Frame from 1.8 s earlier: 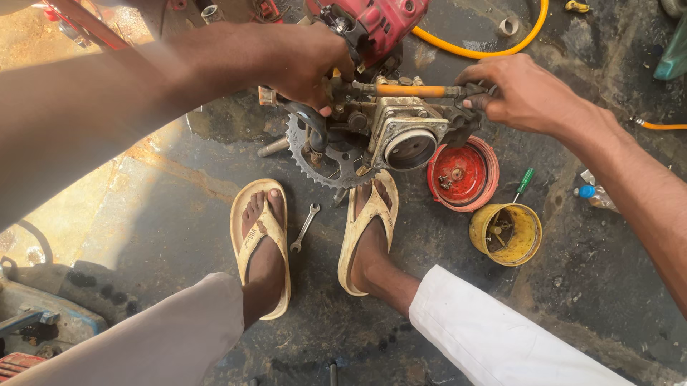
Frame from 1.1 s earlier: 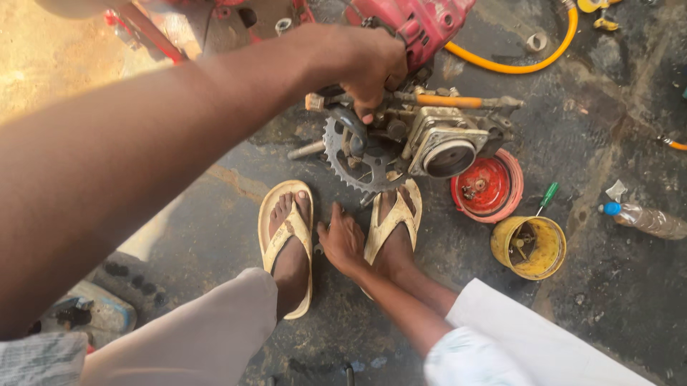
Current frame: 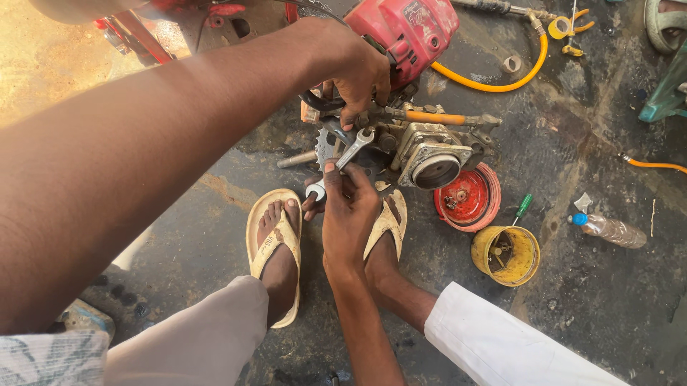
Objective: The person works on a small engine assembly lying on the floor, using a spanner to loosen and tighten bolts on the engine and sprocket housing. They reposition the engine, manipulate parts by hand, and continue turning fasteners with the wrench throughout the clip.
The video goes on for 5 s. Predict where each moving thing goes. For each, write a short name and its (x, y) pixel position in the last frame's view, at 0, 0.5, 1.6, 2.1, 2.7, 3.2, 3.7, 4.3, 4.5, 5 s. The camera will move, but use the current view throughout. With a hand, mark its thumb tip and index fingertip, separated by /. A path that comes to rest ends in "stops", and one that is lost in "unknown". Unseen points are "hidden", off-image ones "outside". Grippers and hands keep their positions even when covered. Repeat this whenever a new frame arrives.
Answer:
silver open-ended spanner: (339, 164) (339, 151) (360, 181) (344, 158) (333, 147) (338, 151) (371, 163) (348, 165) (340, 157) (328, 133)
right hand: (330, 167)/(323, 166) (337, 142)/(325, 142) (343, 191)/(341, 187) (338, 160)/(338, 160) (324, 148)/(328, 151) (324, 149)/(333, 153) (362, 170)/(373, 163) (345, 175)/(349, 162) (330, 163)/(334, 159) (323, 135)/(310, 130)

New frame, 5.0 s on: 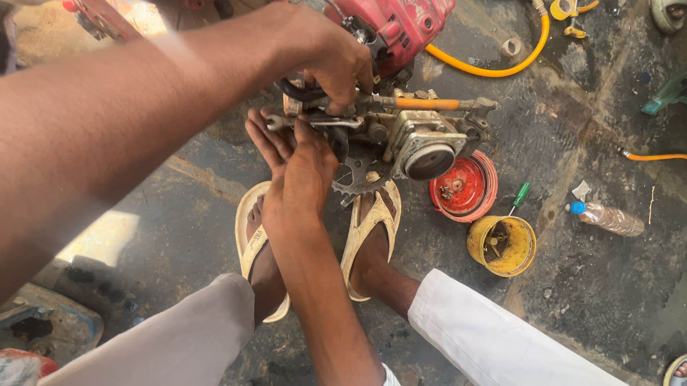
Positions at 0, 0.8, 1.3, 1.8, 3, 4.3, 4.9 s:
silver open-ended spanner: (315, 122) (338, 177) (336, 154) (326, 141) (342, 157) (322, 133) (382, 165)
left hand: (326, 112)/(367, 93) (342, 120)/(381, 86) (339, 115)/(366, 117) (334, 111)/(366, 115) (350, 116)/(365, 118) (346, 101)/(355, 91) (338, 108)/(352, 92)
right hand: (311, 124)/(297, 119) (338, 193)/(339, 188) (329, 162)/(331, 162) (314, 142)/(311, 134) (346, 164)/(350, 154) (318, 133)/(306, 127) (378, 173)/(373, 170)

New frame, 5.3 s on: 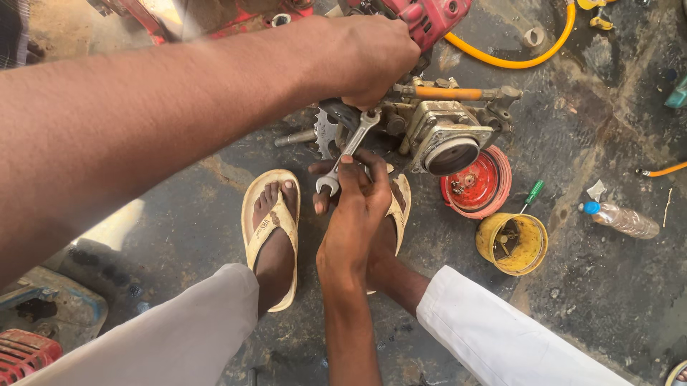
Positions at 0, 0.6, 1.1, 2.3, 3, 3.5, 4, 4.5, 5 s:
silver open-ended spanner: (349, 152) (335, 123) (388, 166) (336, 128) (338, 129) (336, 129) (368, 156) (407, 152) (352, 149)
left hand: (350, 94)/(363, 82) (347, 97)/(366, 78) (348, 101)/(365, 81) (348, 101)/(369, 80) (351, 102)/(370, 81) (351, 104)/(369, 80) (353, 104)/(378, 82) (349, 102)/(369, 84) (354, 101)/(372, 82)
right hand: (349, 162)/(346, 155) (333, 129)/(336, 123) (385, 173)/(397, 158) (333, 125)/(362, 121) (333, 127)/(357, 134) (336, 130)/(354, 136) (375, 159)/(384, 155) (416, 166)/(424, 167) (335, 173)/(343, 160)

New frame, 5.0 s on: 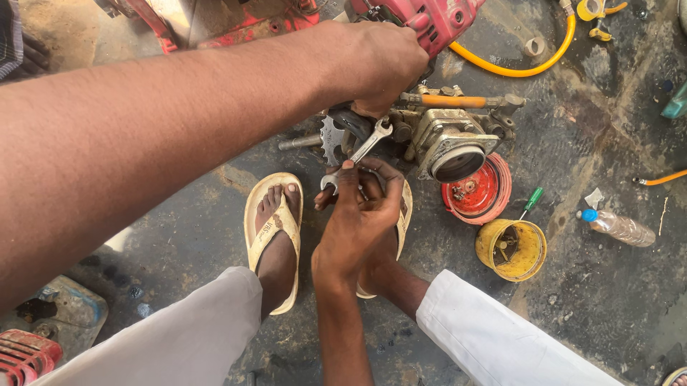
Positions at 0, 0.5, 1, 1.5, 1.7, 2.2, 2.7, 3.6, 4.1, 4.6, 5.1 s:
silver open-ended spanner: (357, 154) (355, 149) (430, 172) (365, 160) (362, 156) (347, 144) (350, 145) (362, 158) (357, 151) (349, 144) (381, 158)
right hand: (340, 178)/(348, 165) (349, 156)/(361, 156) (424, 188)/(440, 176) (357, 183)/(368, 155) (359, 173)/(371, 153) (336, 152)/(359, 144) (337, 153)/(355, 145) (344, 187)/(355, 150) (348, 166)/(363, 153) (336, 148)/(359, 139) (377, 167)/(396, 158)

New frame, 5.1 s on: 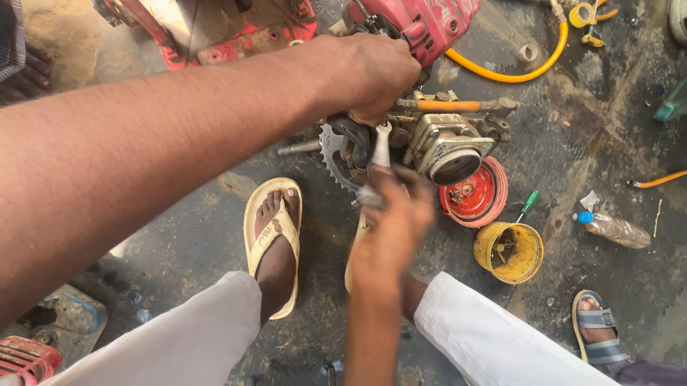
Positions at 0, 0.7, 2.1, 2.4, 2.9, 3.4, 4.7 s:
silver open-ended spanner: (379, 163) (364, 202) (297, 218) (360, 229) (397, 187) (372, 179) (402, 182)
red engine and pump assembly with sprocket: (416, 105) (414, 105) (408, 103) (402, 94) (404, 101) stops
left hand: (359, 117)/(376, 96) (373, 107)/(376, 105) (333, 112)/(326, 84) (324, 103)/(319, 86) (330, 121)/(321, 99) (341, 117)/(323, 98) (341, 118)/(329, 99)
right hand: (375, 172)/(394, 163) (346, 216)/(337, 206) (312, 237)/(302, 212) (365, 251)/(358, 216) (380, 207)/(395, 178) (363, 195)/(376, 172) (426, 194)/(439, 193)

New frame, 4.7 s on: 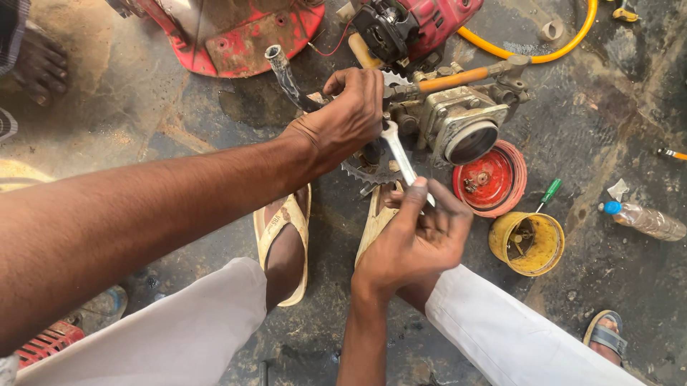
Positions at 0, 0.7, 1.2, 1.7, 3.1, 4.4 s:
silver open-ended spanner: (406, 166) (426, 136) (429, 84) hidden (331, 229) (331, 229)
right hand: (435, 180)/(449, 180) (451, 130)/(491, 137) (455, 60)/(464, 35) (538, 1)/outside (395, 120)/(403, 112) (394, 112)/(398, 97)

